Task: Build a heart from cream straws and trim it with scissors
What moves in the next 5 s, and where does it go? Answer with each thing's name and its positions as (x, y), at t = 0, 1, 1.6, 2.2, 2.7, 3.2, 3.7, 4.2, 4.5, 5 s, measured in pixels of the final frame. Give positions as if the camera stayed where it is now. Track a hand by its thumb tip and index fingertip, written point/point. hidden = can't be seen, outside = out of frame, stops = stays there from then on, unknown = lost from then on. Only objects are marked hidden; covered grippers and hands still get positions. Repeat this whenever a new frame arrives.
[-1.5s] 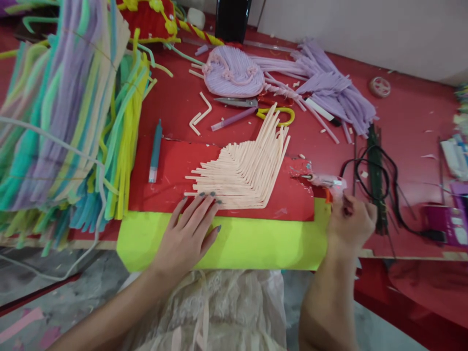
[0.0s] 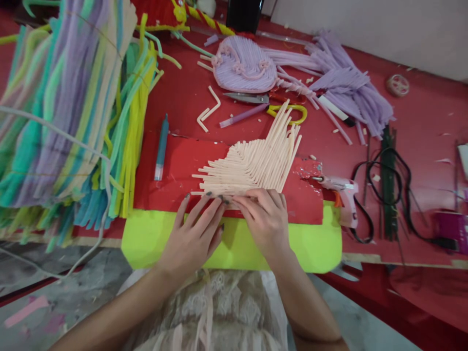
left hand: (220, 227)/(225, 205) (218, 227)/(226, 206) (219, 226)/(227, 207) (220, 227)/(227, 206) (219, 226)/(227, 206) (219, 228)/(226, 209) (216, 225)/(226, 210) (214, 195)/(214, 177) (209, 194)/(215, 177) (205, 192)/(208, 174)
right hand: (237, 202)/(235, 200) (240, 206)/(238, 201) (249, 212)/(244, 205) (247, 215)/(241, 205) (248, 216)/(243, 207) (248, 217)/(243, 208) (251, 217)/(245, 208) (291, 200)/(296, 186) (286, 192)/(291, 183) (266, 188)/(265, 179)

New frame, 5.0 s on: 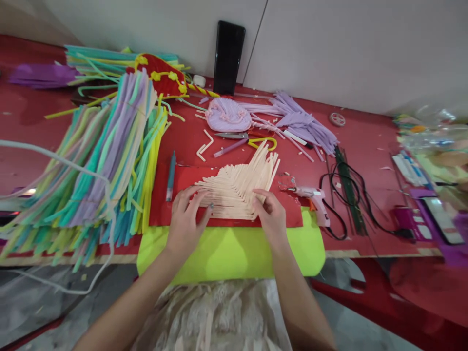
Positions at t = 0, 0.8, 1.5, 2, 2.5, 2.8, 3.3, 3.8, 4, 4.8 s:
cream straw heart piece: (238, 187) (242, 187) (240, 180) (237, 182) (251, 150) (261, 127) (249, 138) (253, 149) (258, 146) (254, 146)
left hand: (207, 207)/(209, 192) (202, 205)/(205, 193) (226, 203)/(235, 193) unknown

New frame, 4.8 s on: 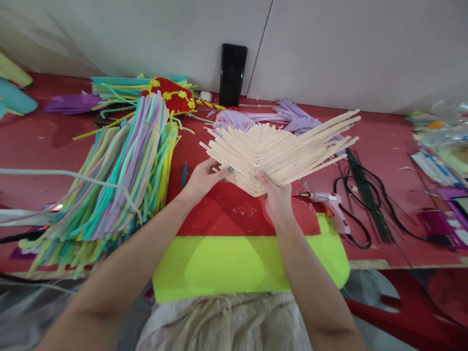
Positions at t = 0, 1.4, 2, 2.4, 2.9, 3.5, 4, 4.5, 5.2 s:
cream straw heart piece: (264, 154) (248, 193) (250, 191) (253, 189) (250, 180) (244, 177) stops
pink hot glue gun: (329, 203) (329, 203) (344, 200) (354, 200) (316, 198) (274, 195) (270, 197) (271, 197) (278, 198)
left hand: (232, 168)/(229, 167) (214, 202)/(214, 192) (236, 181)/(232, 174) (244, 175)/(242, 169) (232, 190)/(234, 189) (226, 208)/(230, 205) stops
right hand: (257, 172)/(265, 160) (343, 206)/(347, 204) (347, 209)/(349, 211) (359, 210)/(355, 212) unknown

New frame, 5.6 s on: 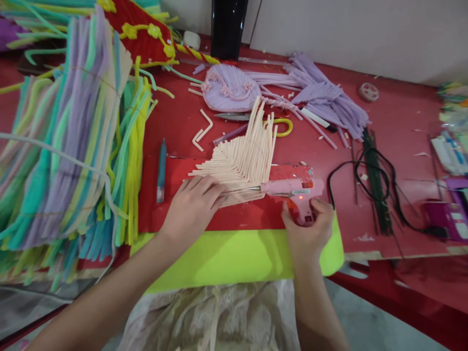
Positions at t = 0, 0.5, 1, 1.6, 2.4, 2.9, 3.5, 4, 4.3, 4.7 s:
pink hot glue gun: (297, 189) (301, 188) (301, 187) (306, 184) (315, 183) (334, 172) (330, 173) stops
right hand: (283, 205)/(305, 200) (286, 204)/(310, 199) (287, 203)/(310, 199) (289, 202)/(313, 198) (301, 198)/(323, 193) (327, 185)/(342, 180) (332, 180)/(342, 176) (244, 191)/(240, 190) stops

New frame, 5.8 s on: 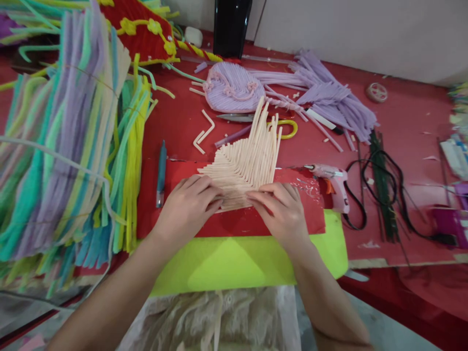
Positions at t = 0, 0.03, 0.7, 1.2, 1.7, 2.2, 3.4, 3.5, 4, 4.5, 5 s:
left hand: (220, 199)/(220, 197) (220, 199)/(220, 197) (220, 199)/(220, 197) (220, 198)/(220, 196) (220, 198)/(220, 197) (219, 195)/(221, 193) (212, 190)/(215, 186) (212, 190)/(215, 186) (209, 191)/(214, 184) (206, 194)/(211, 184) (206, 194)/(211, 184)
right hand: (251, 200)/(248, 195) (250, 201)/(247, 197) (254, 197)/(249, 194) (250, 196)/(246, 196) (249, 195)/(245, 195) (261, 190)/(255, 188) (230, 211)/(226, 191) (229, 211)/(225, 190) (224, 215)/(220, 192) (216, 217)/(215, 194) (216, 216)/(217, 200)

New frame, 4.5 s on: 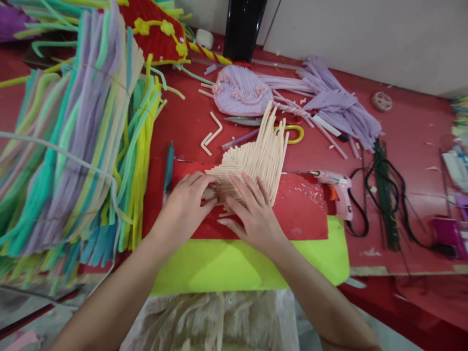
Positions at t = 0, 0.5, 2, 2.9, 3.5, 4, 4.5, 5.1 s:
pink hot glue gun: (338, 184) (338, 184) (338, 182) (286, 167) (274, 177) (259, 181) stops
left hand: (212, 195)/(218, 186) (212, 196)/(217, 186) (200, 186)/(204, 189) (204, 189)/(215, 192) (205, 189)/(213, 190) (205, 190)/(210, 189) stops
right hand: (222, 219)/(222, 197) (222, 218)/(223, 202) (341, 191)/(343, 194) (286, 182)/(299, 174) (264, 195)/(286, 181) (253, 198)/(271, 185) stops

